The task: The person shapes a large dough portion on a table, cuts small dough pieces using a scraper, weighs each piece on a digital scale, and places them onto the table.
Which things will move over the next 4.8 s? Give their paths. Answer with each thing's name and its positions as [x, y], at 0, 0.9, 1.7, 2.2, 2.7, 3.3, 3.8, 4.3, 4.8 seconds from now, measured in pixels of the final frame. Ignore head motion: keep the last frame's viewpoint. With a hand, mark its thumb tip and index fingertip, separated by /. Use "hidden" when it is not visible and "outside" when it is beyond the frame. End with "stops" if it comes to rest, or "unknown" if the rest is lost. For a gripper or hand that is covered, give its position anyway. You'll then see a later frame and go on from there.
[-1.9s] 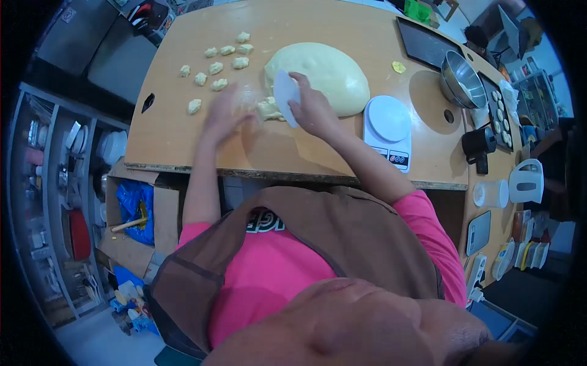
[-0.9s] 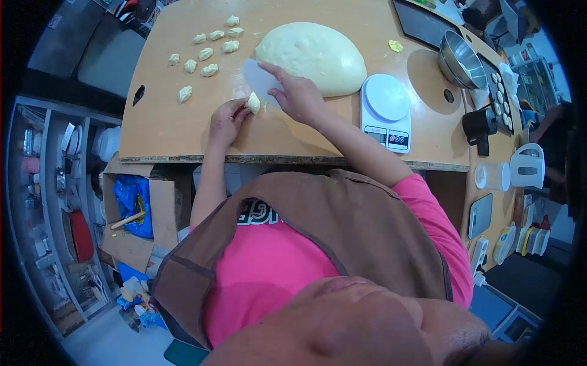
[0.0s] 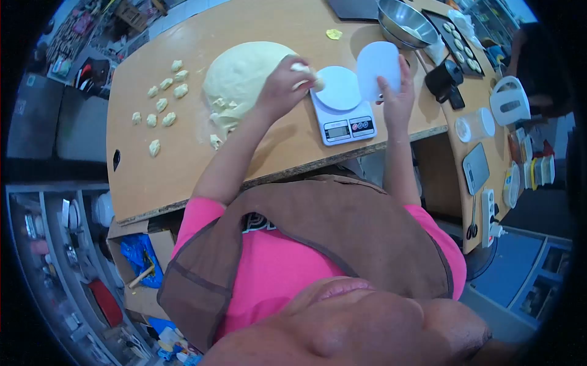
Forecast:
white plastic dough scraper: [378, 70] [388, 72] [369, 82] [229, 116] [209, 117] [196, 117] [214, 137] [378, 51] [392, 81]
small dough piece: [314, 80] [173, 135] stops
small dough piece: hidden hidden hidden hidden hidden [216, 139] [219, 148] [300, 84] [340, 83]
left hand: [310, 79]/[316, 73] [183, 90]/[176, 93] [236, 72]/[231, 60] [199, 137]/[176, 126] [219, 143]/[206, 129] [213, 146]/[207, 137] [218, 156]/[215, 141] [299, 88]/[296, 71] [296, 61]/[284, 38]
right hand: [374, 77]/[393, 55] [388, 76]/[410, 59] [372, 87]/[382, 63] [239, 121]/[225, 94] [220, 120]/[204, 98] [208, 115]/[190, 101] [225, 139]/[211, 117] [380, 56]/[400, 43] [392, 87]/[410, 72]

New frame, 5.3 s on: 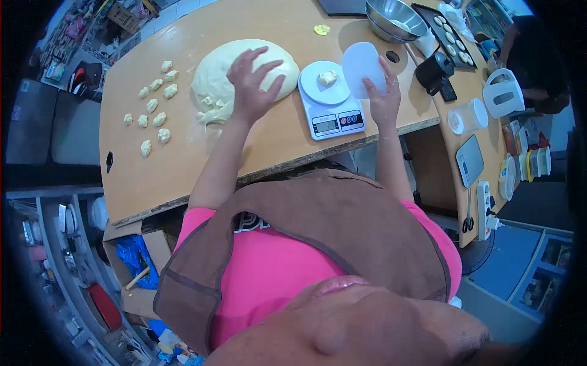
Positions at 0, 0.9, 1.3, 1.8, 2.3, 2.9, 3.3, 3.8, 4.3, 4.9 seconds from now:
white plastic dough scraper: [363, 69] [205, 117] [208, 124] [189, 114] [201, 115] [245, 83] [405, 72] [386, 67] [363, 85] [362, 85]
small dough piece: [327, 78] [327, 78] [327, 78] [327, 78] [327, 78] [327, 78] [330, 79] [328, 78] [328, 78] [281, 50]
left hand: [283, 75]/[280, 58] [221, 138]/[205, 131] [217, 144]/[209, 141] [202, 135]/[195, 132] [200, 138]/[196, 134] [219, 114]/[212, 107] [328, 84]/[327, 74] [233, 78]/[220, 67] [309, 79]/[302, 40] [269, 51]/[269, 39]
right hand: [365, 76]/[380, 57] [220, 118]/[201, 102] [219, 127]/[205, 106] [203, 113]/[183, 98] [210, 121]/[202, 95] [254, 90]/[255, 60] [404, 78]/[425, 68] [385, 73]/[406, 60] [367, 87]/[379, 68] [364, 87]/[376, 68]

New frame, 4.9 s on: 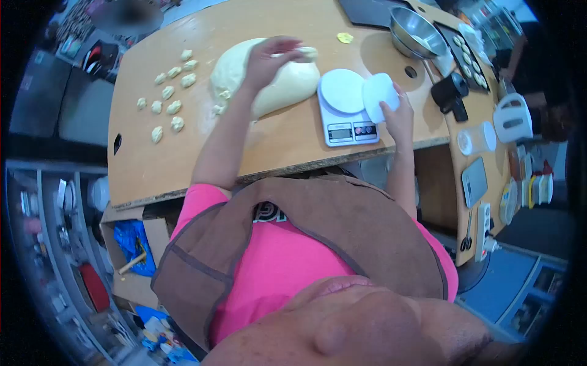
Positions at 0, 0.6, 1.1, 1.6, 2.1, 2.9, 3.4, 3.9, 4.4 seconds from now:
white plastic dough scraper: [380, 97] [368, 74] [231, 99] [219, 106] [218, 112] [378, 78] [398, 90] [391, 82] [359, 79]
small dough piece: [307, 54] [146, 87] stops
small dough piece: hidden hidden hidden hidden [212, 127] [324, 87] [344, 86] stops
left hand: [295, 53]/[296, 41] [144, 71]/[129, 67] [229, 123]/[218, 104] [226, 129]/[216, 116] [214, 130]/[200, 120] [325, 87]/[328, 75] [318, 72]/[307, 50] [227, 127]/[220, 113] [342, 133]/[345, 99]
right hand: [382, 100]/[395, 82] [372, 80]/[385, 59] [244, 107]/[241, 93] [228, 108]/[218, 97] [224, 119]/[224, 95] [374, 77]/[393, 67] [395, 88]/[412, 81] [390, 82]/[405, 72] [364, 88]/[371, 64]

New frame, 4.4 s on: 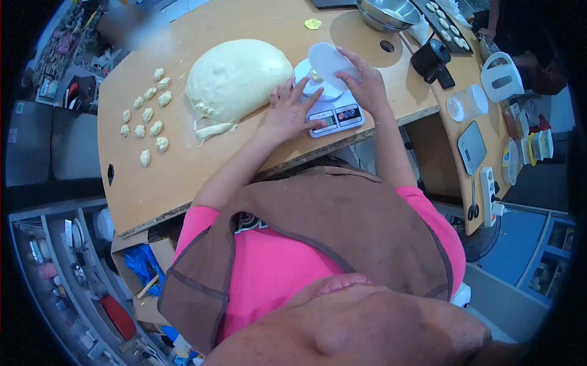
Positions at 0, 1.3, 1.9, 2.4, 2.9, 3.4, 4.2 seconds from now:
white plastic dough scraper: [330, 64] [389, 66] [355, 75] [354, 76] [362, 69] [343, 64] [353, 57]
small dough piece: [316, 76] [316, 76] [316, 76] [230, 92] [163, 116] [120, 167] [118, 155]
left hand: [324, 122]/[321, 87] [237, 113]/[220, 103] [263, 74]/[243, 66] [329, 71]/[330, 63] [160, 115]/[151, 108] [116, 163]/[110, 160] [156, 69]/[131, 62]
right hand: [337, 72]/[340, 47] [391, 70]/[410, 60] [358, 74]/[369, 56] [360, 77]/[371, 58] [365, 71]/[375, 51] [344, 66]/[352, 45] [357, 59]/[369, 40]

